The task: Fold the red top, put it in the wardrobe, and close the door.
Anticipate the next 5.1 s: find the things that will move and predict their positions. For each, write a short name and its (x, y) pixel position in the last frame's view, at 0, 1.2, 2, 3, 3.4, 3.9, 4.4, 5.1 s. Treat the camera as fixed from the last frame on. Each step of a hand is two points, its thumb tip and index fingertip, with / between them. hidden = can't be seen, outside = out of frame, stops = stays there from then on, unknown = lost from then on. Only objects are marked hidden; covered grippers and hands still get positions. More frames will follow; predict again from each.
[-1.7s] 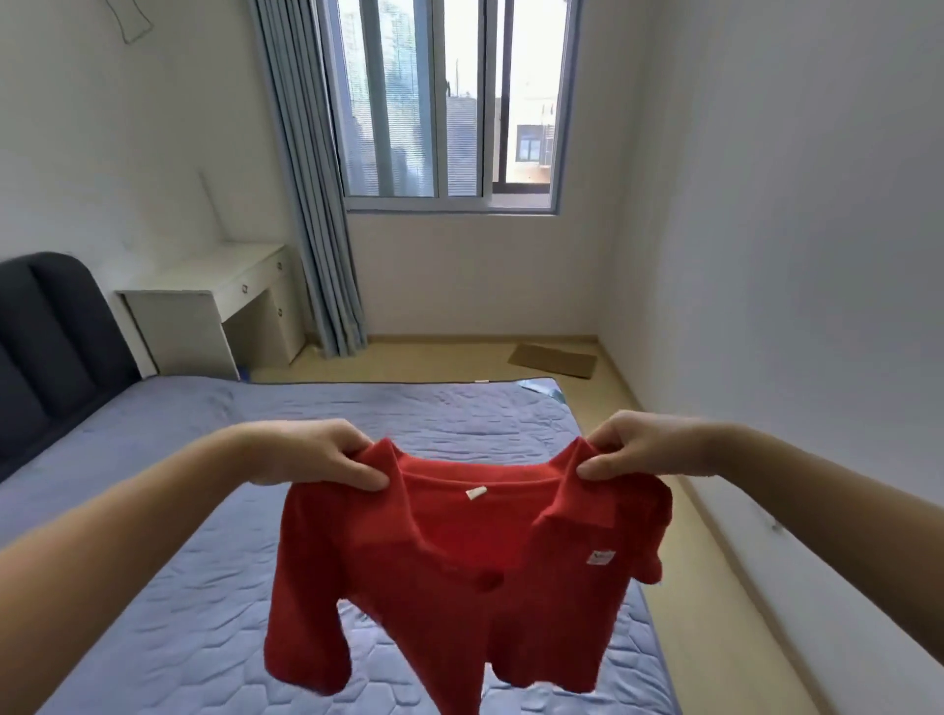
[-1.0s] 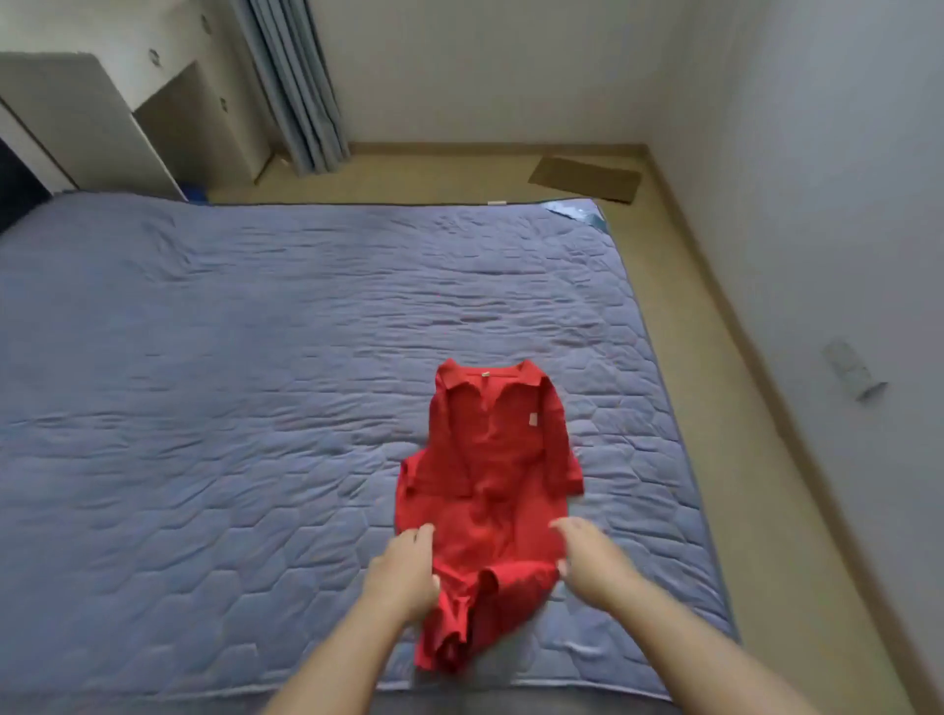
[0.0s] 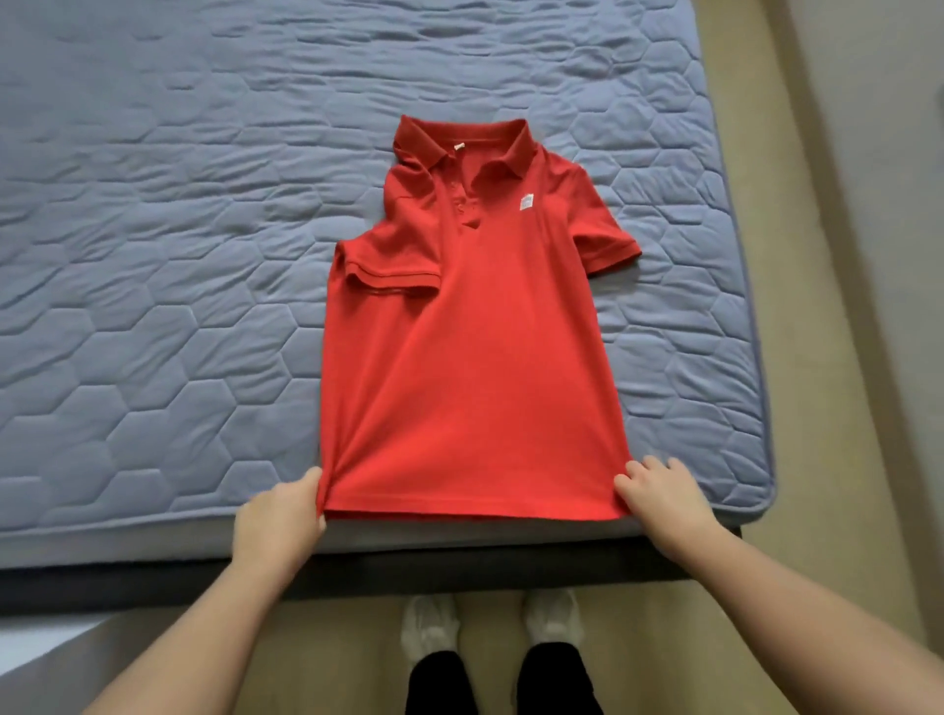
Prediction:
red polo shirt: (475, 339) (466, 350) (465, 330) (475, 352) (476, 357) (488, 379) (509, 382) (472, 299)
left hand: (310, 506)/(313, 489) (306, 251)/(302, 258) (298, 272)/(298, 274) (361, 398)/(335, 359) (357, 430)/(345, 427) (328, 590)/(330, 595) (263, 454)/(293, 443) (365, 363)/(350, 373)
right hand: (639, 499)/(626, 487) (540, 285)/(551, 264) (626, 243)/(623, 237) (568, 311)/(577, 259) (589, 373)/(603, 328) (649, 547)/(664, 551) (759, 391)/(752, 380) (597, 346)/(607, 354)

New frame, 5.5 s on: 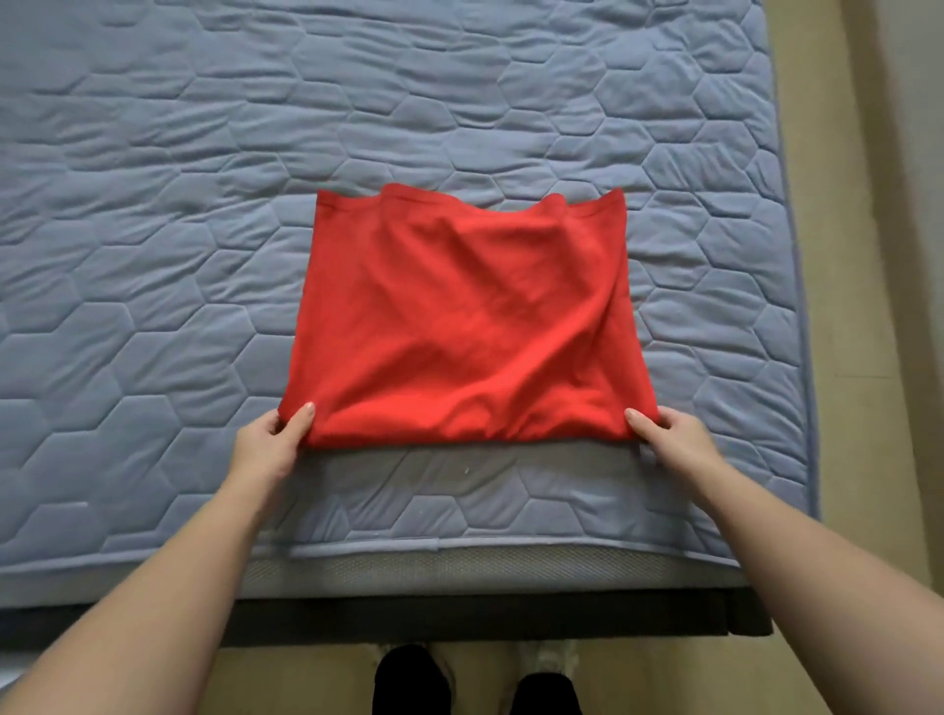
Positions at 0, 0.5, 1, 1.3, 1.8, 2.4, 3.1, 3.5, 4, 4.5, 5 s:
red polo shirt: (469, 324) (472, 336) (482, 447) (478, 446) (478, 433) (479, 427) (490, 462) (487, 458) (484, 360) (473, 445) (482, 370)
left hand: (309, 403)/(311, 407) (358, 421)/(350, 418) (355, 528)/(346, 515) (357, 344)/(346, 346) (333, 322)/(352, 266) (305, 279)/(303, 268) (340, 490)/(323, 497) (387, 378)/(373, 386) (361, 372)/(347, 382) (384, 275)/(359, 292) (396, 162)/(394, 149)
right hand: (626, 412)/(624, 416) (596, 425)/(607, 403) (632, 529)/(629, 515) (607, 354)/(609, 358) (615, 332)/(610, 272) (672, 289)/(657, 293) (642, 514)/(643, 515) (587, 381)/(590, 380) (604, 397)/(604, 400) (593, 297)/(620, 280) (615, 165)/(616, 165)

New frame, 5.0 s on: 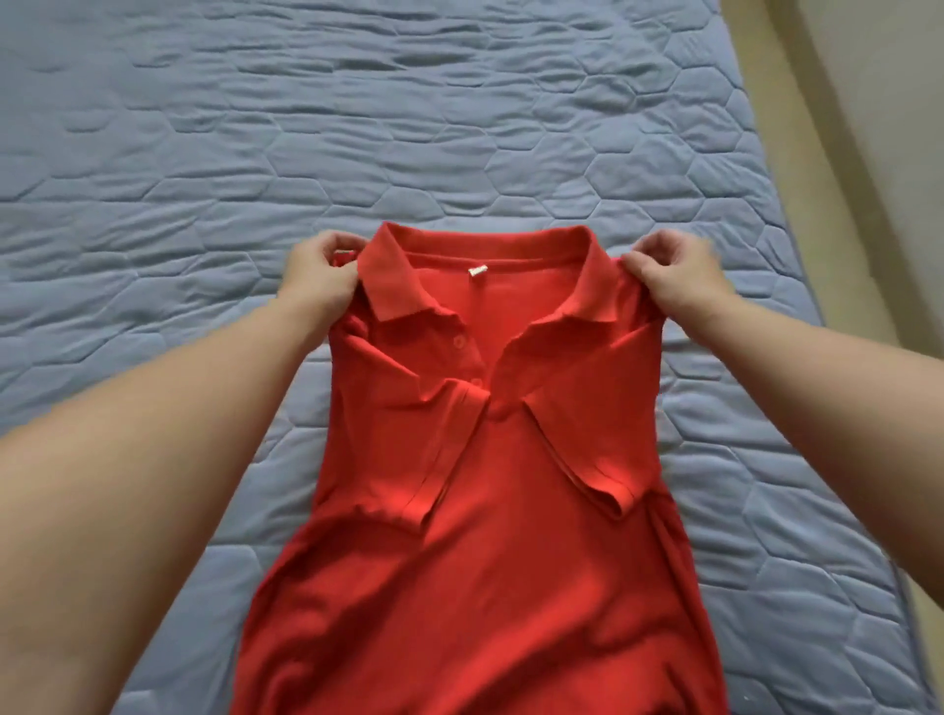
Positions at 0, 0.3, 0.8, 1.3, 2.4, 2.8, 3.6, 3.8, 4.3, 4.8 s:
red polo shirt: (487, 494) (488, 525) (481, 545) (428, 581) (471, 556) (479, 574) (484, 587) (481, 595) (487, 621) (485, 631)
left hand: (377, 261)/(374, 247) (369, 372)/(364, 401) (320, 598)/(308, 610) outside outside outside outside outside outside outside
right hand: (622, 252)/(623, 252) (610, 361)/(642, 339) (373, 367)/(388, 366) (355, 413)/(367, 351) outside outside outside outside outside outside

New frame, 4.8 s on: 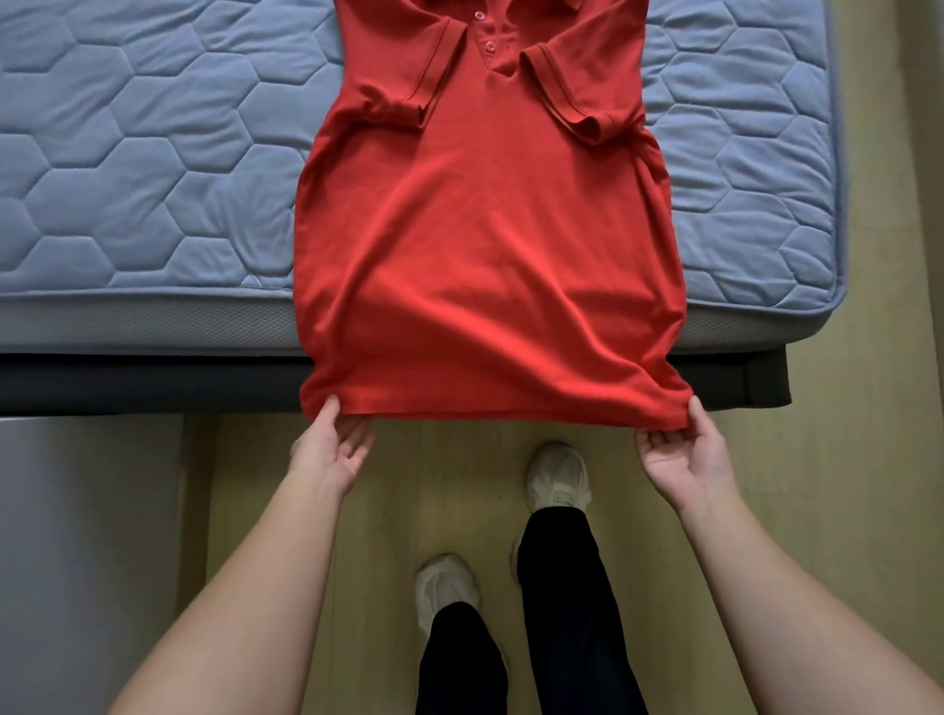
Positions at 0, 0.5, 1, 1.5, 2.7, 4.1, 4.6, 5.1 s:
red polo shirt: (490, 206) (491, 212) (492, 223) (491, 182) (491, 176) outside (492, 42) (495, 193)
left hand: (345, 395)/(354, 401) (301, 373)/(313, 372) (293, 421)/(297, 411) (302, 293)/(263, 278) (304, 274)/(300, 291) outside (322, 128)/(318, 130) (290, 243)/(265, 225)
right hand: (682, 391)/(667, 391) (695, 388)/(678, 378) (677, 427)/(664, 411) (693, 282)/(708, 267) (670, 296)/(662, 308) outside (653, 142)/(661, 140) (686, 241)/(714, 220)

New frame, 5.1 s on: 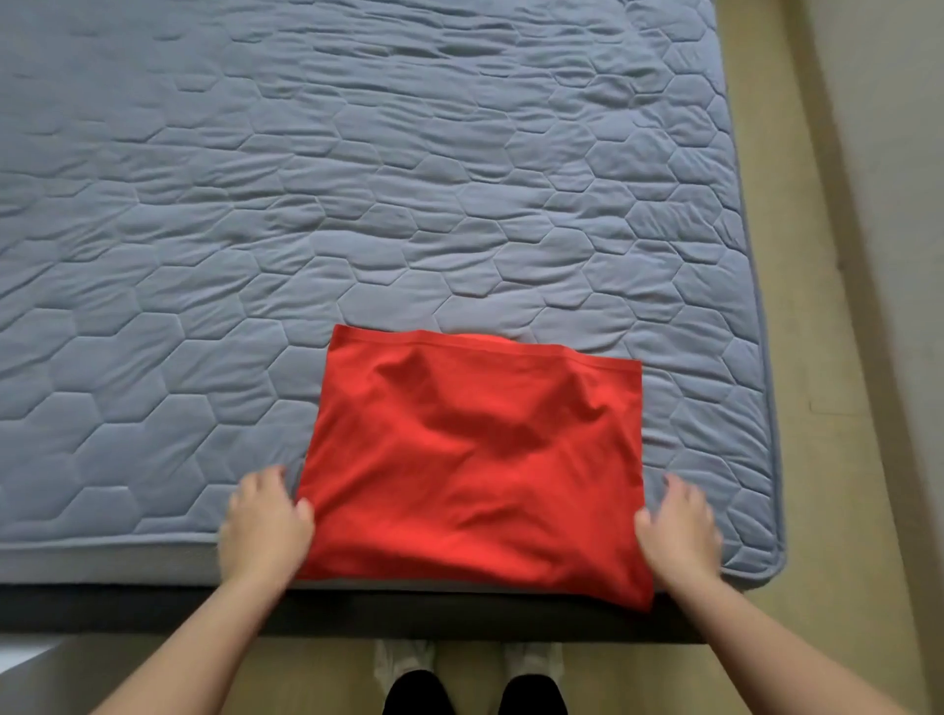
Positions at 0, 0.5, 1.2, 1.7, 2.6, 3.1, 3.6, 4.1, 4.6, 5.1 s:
red polo shirt: (479, 464) (480, 463) (483, 464) (464, 457) (460, 384) (472, 411) (471, 431) (470, 409) (460, 400) hidden
left hand: (300, 511)/(280, 488) (453, 369)/(440, 325) (469, 366)/(454, 321) (443, 539)/(428, 516) (333, 407)/(337, 396) (346, 499)/(357, 482) (381, 417)/(374, 410) (365, 377)/(337, 382) (357, 373)/(344, 374) unknown
right hand: (641, 518)/(666, 491) (527, 371)/(535, 337) (492, 369)/(501, 327) (475, 369)/(480, 347) (551, 258)/(549, 257) (602, 465)/(590, 449) (542, 417)/(537, 409) (560, 369)/(574, 368) (540, 345)/(544, 346) unknown

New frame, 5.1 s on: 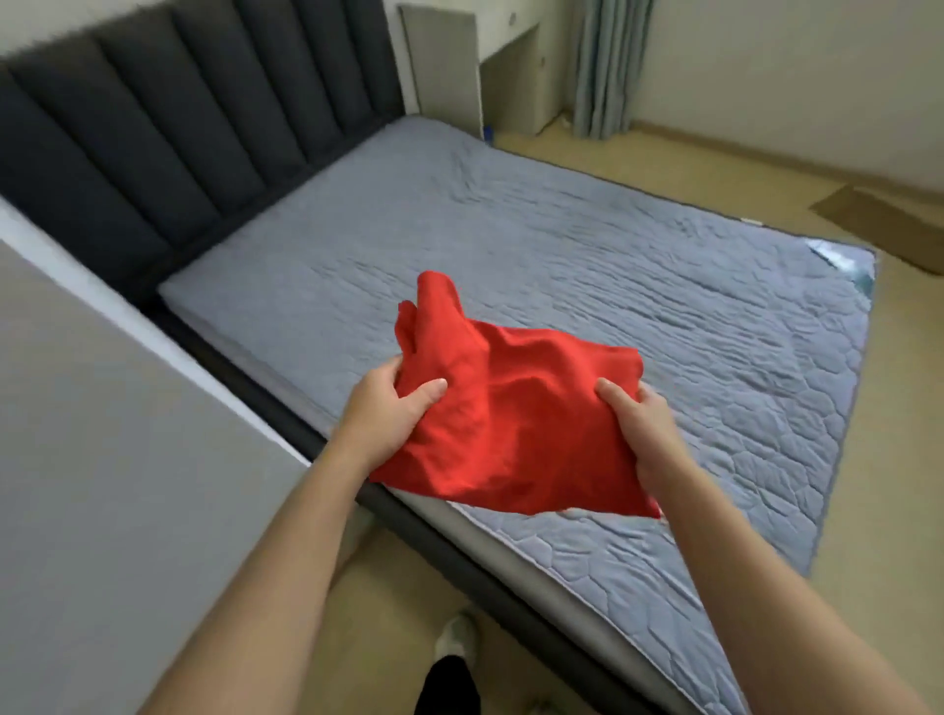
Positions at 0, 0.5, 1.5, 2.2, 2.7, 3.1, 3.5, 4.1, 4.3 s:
red polo shirt: (512, 416) outside hidden hidden hidden hidden hidden hidden hidden
right hand: (595, 380)/(591, 382) outside unknown

